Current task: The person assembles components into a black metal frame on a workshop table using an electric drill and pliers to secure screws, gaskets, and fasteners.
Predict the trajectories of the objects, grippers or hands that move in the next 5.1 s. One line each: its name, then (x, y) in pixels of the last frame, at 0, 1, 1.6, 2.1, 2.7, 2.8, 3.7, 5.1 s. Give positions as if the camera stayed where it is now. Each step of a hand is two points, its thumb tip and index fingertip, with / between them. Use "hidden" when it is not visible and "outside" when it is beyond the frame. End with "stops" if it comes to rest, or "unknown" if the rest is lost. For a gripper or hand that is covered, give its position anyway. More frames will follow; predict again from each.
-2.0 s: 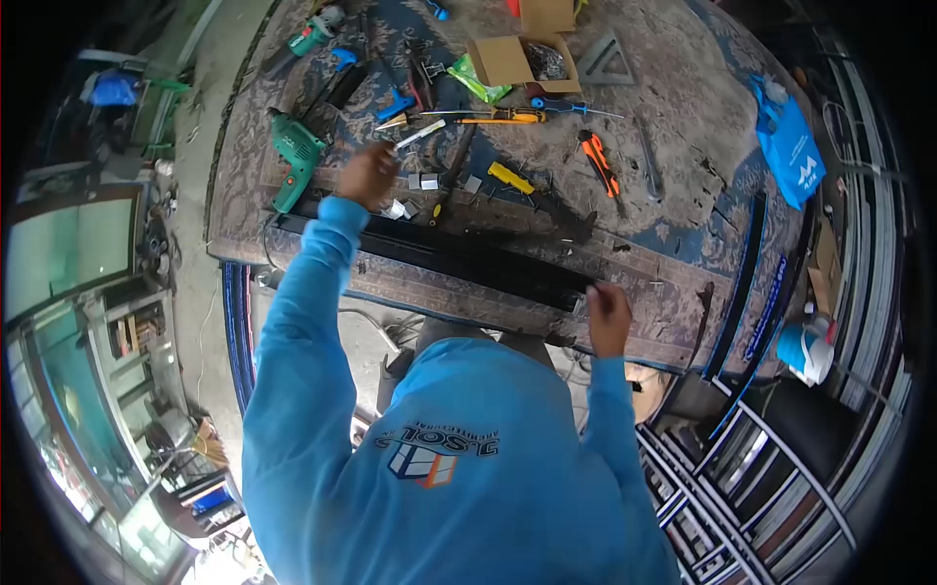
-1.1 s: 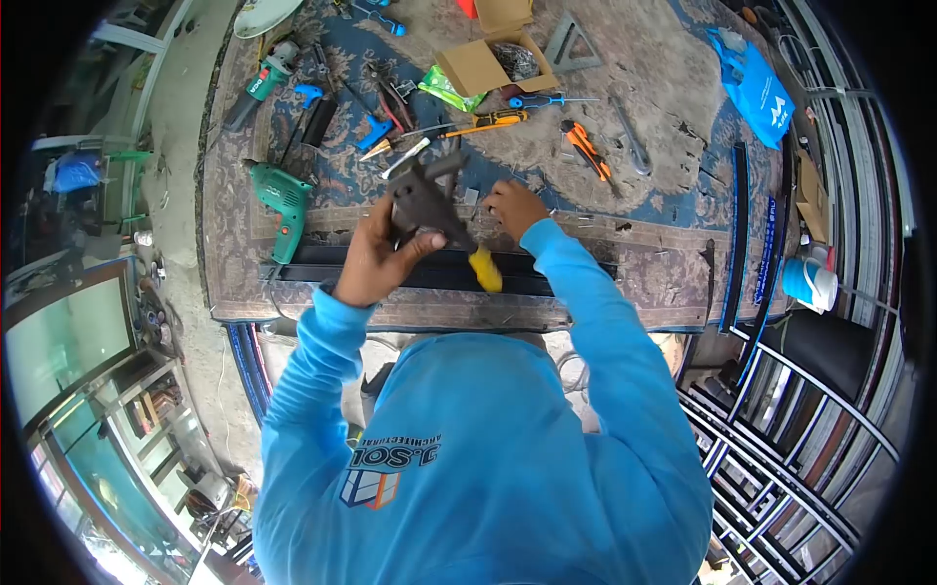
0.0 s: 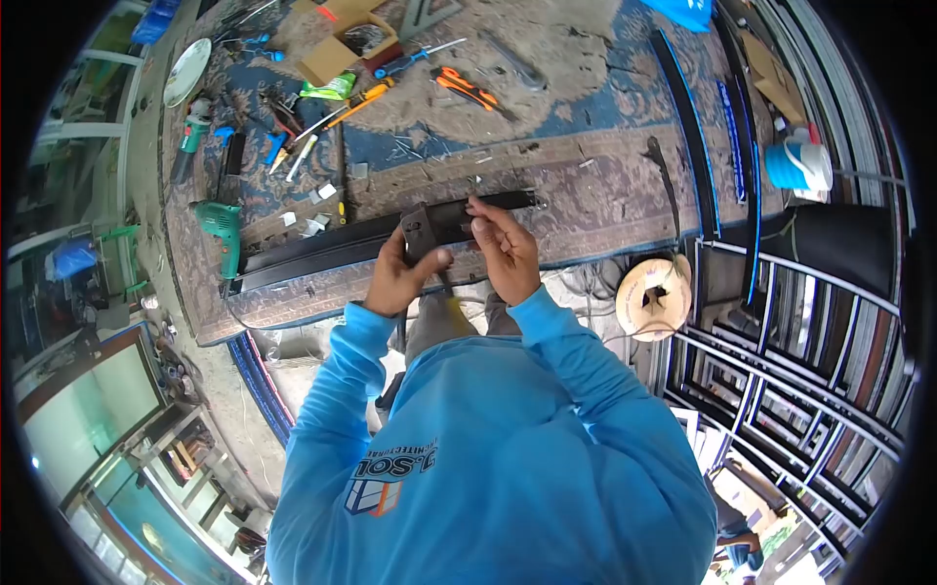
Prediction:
hand riveter with yellow grips: (427, 252) (483, 254) (478, 266) (474, 276) (473, 275) (471, 274) (472, 273) (309, 147)
left hand: (450, 258)/(437, 227) (498, 261)/(473, 241) (495, 273)/(483, 247) (483, 324)/(460, 314) (479, 321)/(451, 283) (477, 324)/(460, 307) (483, 332)/(458, 293) (310, 180)/(312, 164)
right hand: (477, 229)/(476, 207) (507, 248)/(510, 228) (502, 236)/(488, 253) (494, 227)/(481, 248) (498, 225)/(484, 250) (499, 223)/(484, 247) (505, 220)/(487, 243) (358, 174)/(353, 174)

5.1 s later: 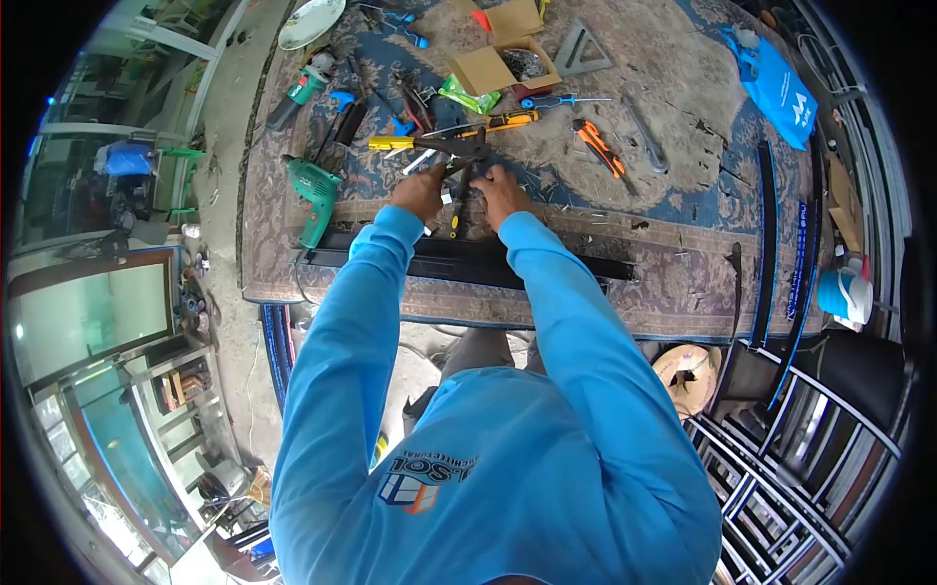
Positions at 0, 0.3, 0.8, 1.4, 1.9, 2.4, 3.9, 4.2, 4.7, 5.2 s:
green electric drill: (313, 187) (309, 177) (312, 183) (356, 211) (464, 229) (471, 237) (603, 264) (623, 272) (632, 272) (637, 273)
small silver angle bracket: hidden (611, 235) (639, 276) (636, 269) (637, 274) (625, 269) (652, 270) stops
left hand: (438, 184)/(443, 168) (358, 178)/(322, 164) (340, 199)/(296, 181) (368, 248)/(365, 215) (486, 262)/(488, 228) (499, 265)/(487, 226) (634, 305)/(639, 247) (654, 311)/(657, 256) (667, 307)/(668, 255) (674, 309)/(677, 257)
right hand: (486, 196)/(481, 194) (607, 228)/(613, 229) (644, 272)/(644, 275) (642, 266)/(649, 271) (639, 275)/(645, 279) (615, 271)/(632, 266) (646, 271)/(658, 269) stops

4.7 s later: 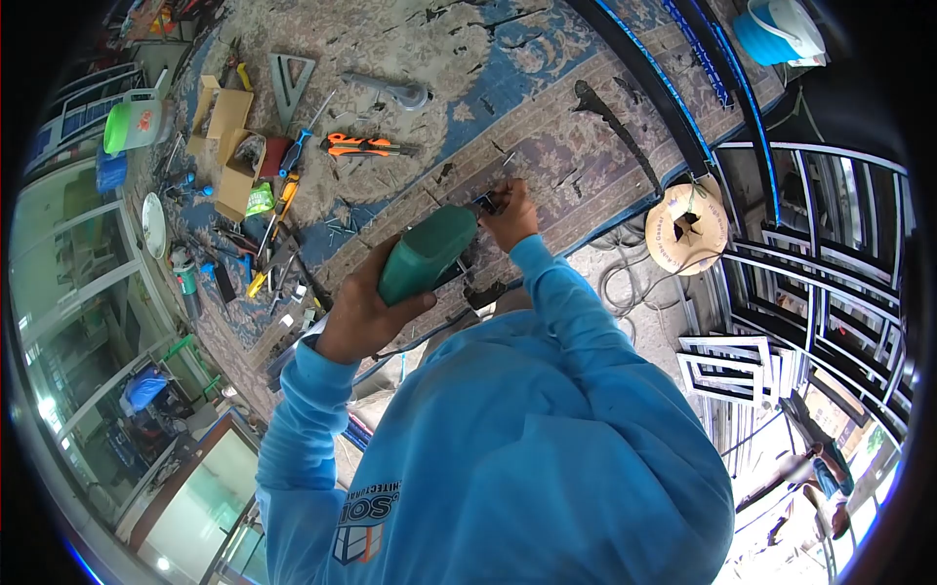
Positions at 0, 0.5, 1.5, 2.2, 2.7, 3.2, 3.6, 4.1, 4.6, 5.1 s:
green electric drill: (427, 254) (428, 254) (431, 242) (342, 308) (319, 314) (324, 301) (323, 295) (328, 308) (342, 313) (358, 323)
small silver angle bracket: (489, 203) (488, 202) (490, 202) (507, 183) (381, 255) stops
left hand: (429, 301)/(403, 239) (435, 299)/(408, 236) (435, 283)/(404, 226) (342, 366)/(307, 306) (314, 354)/(287, 315) (319, 336)/(294, 299) (319, 328)/(300, 293) (326, 341)/(302, 305) (341, 354)/(313, 316) (348, 367)/(325, 321)
right hand: (476, 213)/(500, 190) (477, 212)/(493, 192) (478, 207)/(492, 190) (513, 183)/(514, 178) (385, 255)/(383, 246) stops

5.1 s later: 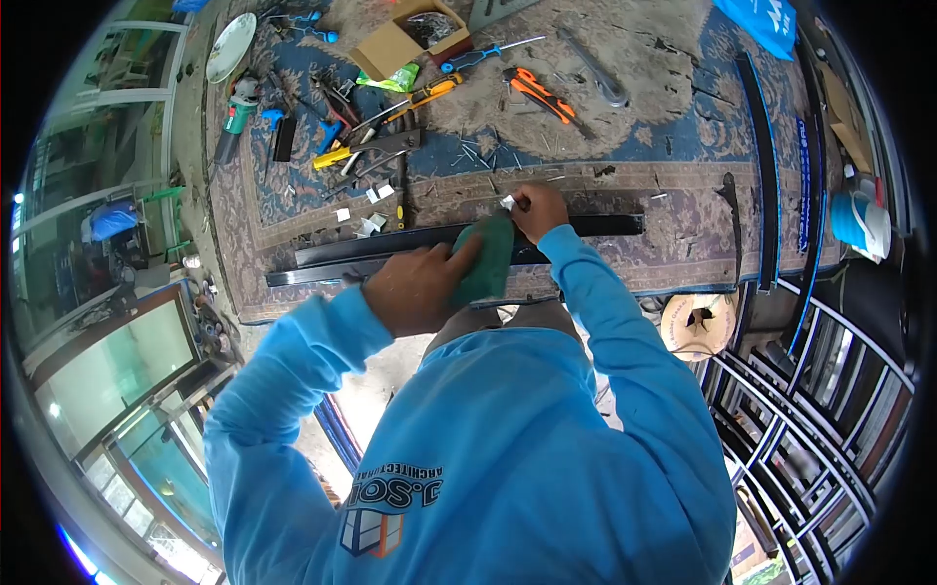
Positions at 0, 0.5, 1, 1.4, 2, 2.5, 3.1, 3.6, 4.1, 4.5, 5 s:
hand riveter with yellow grips: (372, 146) (372, 146) (372, 146) (373, 146) (381, 219) (382, 239) (405, 253) (503, 252) (506, 251) (614, 241) (624, 233)
green electric drill: (482, 259) (300, 261) (269, 213) (274, 220) stops
long black metal frame profile: (447, 237) (447, 237) (447, 237) (447, 237) (447, 237) (447, 237) (447, 237) (447, 237) (526, 229) (491, 235) (475, 236)
small silver angle bracket: (508, 202) (513, 203) (490, 185) (494, 182) hidden hidden hidden (643, 223) (646, 230) hidden hidden
left hand: (460, 300)/(469, 238) (254, 308)/(286, 269) (293, 233)/(264, 207) (379, 165)/(375, 148) (376, 247)/(367, 206) (369, 260)/(359, 215) (420, 257)/(415, 240) (527, 250)/(512, 226) (528, 251)/(515, 226) (629, 246)/(618, 221) (637, 241)/(624, 217)
right hand: (509, 211)/(516, 203) (512, 205)/(521, 194) (485, 188)/(496, 185) (490, 179)/(495, 181) (351, 154)/(355, 159) (346, 195)/(347, 171) (582, 199)/(592, 207) (639, 227)/(648, 226) (634, 247)/(648, 223) (630, 245)/(647, 224) (637, 237)/(646, 219)

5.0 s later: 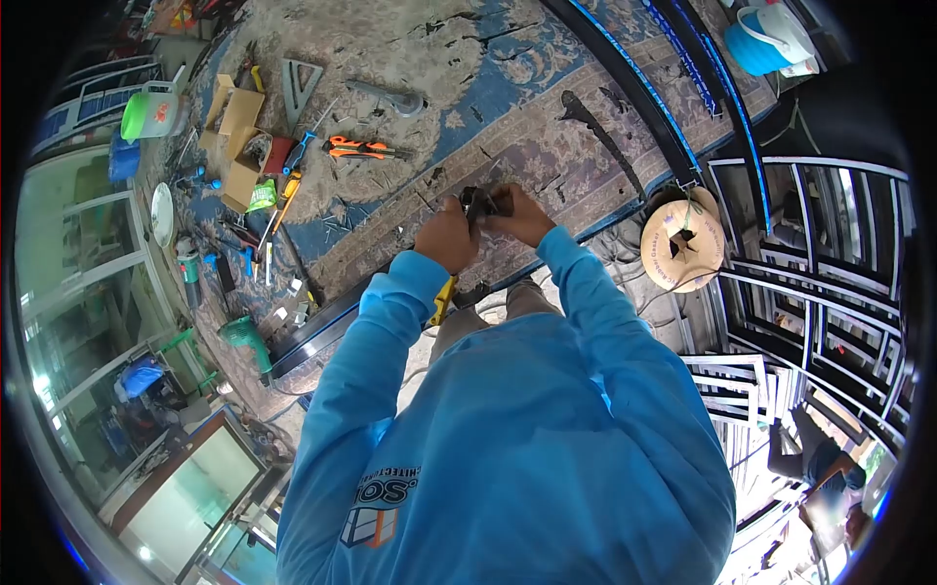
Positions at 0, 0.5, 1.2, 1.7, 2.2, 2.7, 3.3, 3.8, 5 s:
hand riveter with yellow grips: (467, 222) (467, 255) (470, 256) (468, 254) (460, 250) (459, 250) (454, 252) (414, 251) (351, 207)
long black metal frame profile: (373, 287) (395, 283) (395, 283) (389, 281) (384, 281) (371, 293) (362, 296) (379, 284) (367, 287)
left hand: (473, 225)/(452, 210) (480, 307)/(463, 291) (481, 318)/(464, 296) (472, 316)/(461, 290) (465, 313)/(441, 277) (439, 295)/(431, 280) (439, 290)/(426, 269) (434, 314)/(430, 313) (254, 316)/(234, 321)
right hand: (478, 219)/(494, 194) (461, 218)/(489, 196) (462, 210)/(489, 201) (463, 205)/(488, 199) (462, 205)/(490, 199) (464, 211)/(492, 208) (465, 207)/(491, 206) (479, 209)/(493, 204) (499, 228)/(496, 189)

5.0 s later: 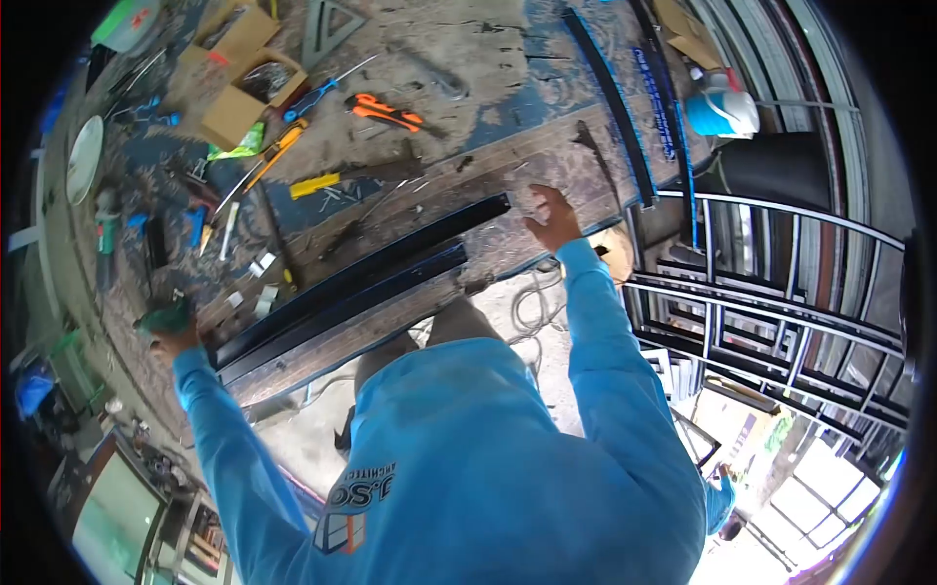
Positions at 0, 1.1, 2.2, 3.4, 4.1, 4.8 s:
green electric drill: (167, 319) (548, 217) (553, 197) (549, 220) (555, 206) (414, 299)
long black metal frame profile: (366, 269) (379, 262) (372, 267) (372, 266) (395, 259) (328, 290)
left hand: (183, 306)/(156, 312) (536, 263)/(503, 215) (545, 232)/(504, 201) (530, 250)/(496, 215) (535, 221)/(497, 200) (403, 360)/(394, 295)
right hand: (526, 221)/(532, 187) (520, 209)/(510, 189) (518, 209)/(508, 188) (518, 209)/(510, 187) (517, 210)/(509, 190) (515, 214)/(500, 185)

